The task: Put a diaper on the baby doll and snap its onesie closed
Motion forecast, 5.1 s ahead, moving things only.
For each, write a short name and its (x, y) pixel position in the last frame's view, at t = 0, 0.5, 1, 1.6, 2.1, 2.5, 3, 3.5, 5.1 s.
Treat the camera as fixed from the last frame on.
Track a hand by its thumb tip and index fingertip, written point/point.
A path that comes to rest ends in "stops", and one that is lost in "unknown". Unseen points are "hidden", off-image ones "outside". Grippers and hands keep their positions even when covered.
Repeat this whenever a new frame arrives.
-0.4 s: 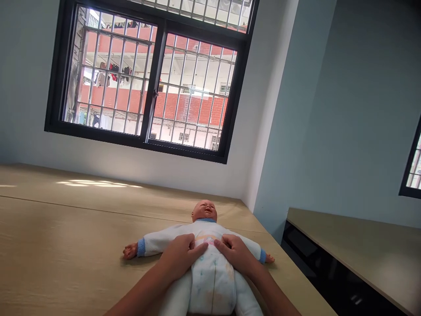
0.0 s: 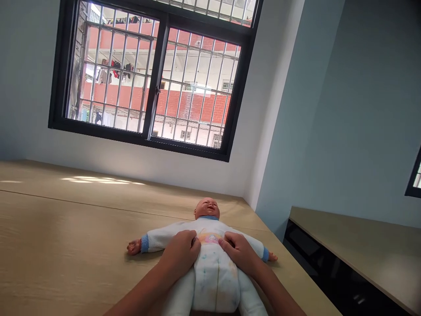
left hand: (195, 239)/(191, 249) (181, 244)/(186, 247) (183, 242)/(187, 247) (184, 242)/(187, 247) (184, 244)/(185, 248) (189, 240)/(188, 246) (194, 234)/(188, 248) (193, 230)/(188, 246) (177, 231)/(179, 233)
right hand: (220, 239)/(232, 249) (220, 242)/(229, 247) (219, 243)/(229, 248) (222, 243)/(228, 249) (223, 242)/(229, 249) (223, 242)/(228, 248) (224, 238)/(230, 247) (237, 251)/(240, 252) (239, 251)/(253, 262)

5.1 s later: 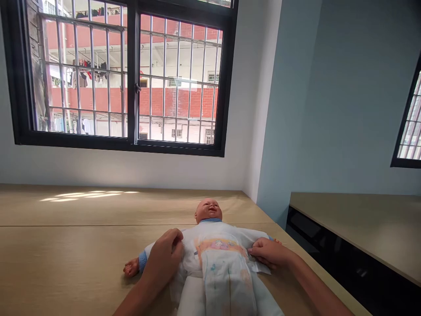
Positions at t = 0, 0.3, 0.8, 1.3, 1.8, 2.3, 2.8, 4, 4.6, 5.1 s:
left hand: (177, 243)/(180, 245) (179, 244)/(181, 245) (187, 243)/(187, 248) (188, 242)/(188, 249) (189, 246)/(189, 252) stops
right hand: (247, 251)/(263, 261) (248, 251)/(262, 261) (246, 252)/(262, 261) (250, 252)/(262, 262) (249, 254)/(260, 261) (248, 254)/(260, 262) (250, 256)/(259, 262) (251, 257)/(259, 265) stops

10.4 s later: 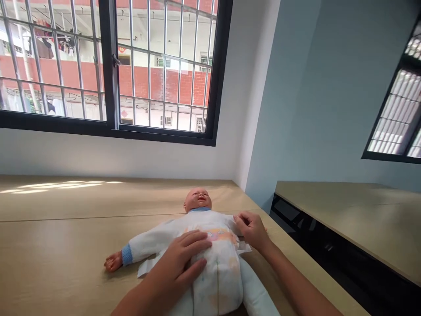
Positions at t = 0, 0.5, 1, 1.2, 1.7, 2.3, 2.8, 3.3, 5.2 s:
white printed diaper: (216, 268) (222, 261) (221, 252) (223, 256) (215, 269) (211, 262) (209, 264) (210, 267) (213, 299)
left hand: (203, 258)/(211, 244) (232, 244)/(233, 238) (231, 242)/(232, 241) (234, 232)/(234, 238) (234, 240)/(236, 236) (265, 278)/(256, 269) (276, 299)/(261, 275) (274, 305)/(263, 259) (251, 278)/(253, 267)
right hand: (236, 218)/(243, 228) (245, 262)/(248, 254) (245, 257)/(244, 252) (247, 265)/(245, 252) (240, 249)/(245, 249) (242, 248)/(245, 246) stops

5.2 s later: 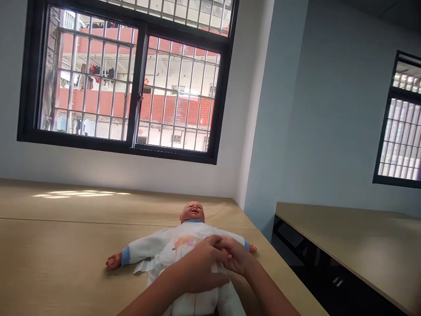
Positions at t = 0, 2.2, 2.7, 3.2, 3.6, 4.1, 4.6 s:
white printed diaper: (192, 294) (186, 269) (194, 274) stops
left hand: (226, 280)/(230, 272) (163, 237)/(157, 240) (181, 239)/(174, 248) unknown

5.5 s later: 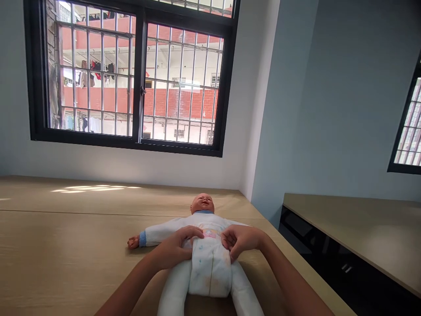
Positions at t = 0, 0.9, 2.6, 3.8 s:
left hand: (199, 253)/(204, 240) (191, 250)/(197, 249) (197, 238)/(189, 247) (197, 235)/(204, 232)
right hand: (233, 264)/(228, 250) (225, 252)/(224, 244) (234, 238)/(231, 236) (232, 237)/(230, 235)

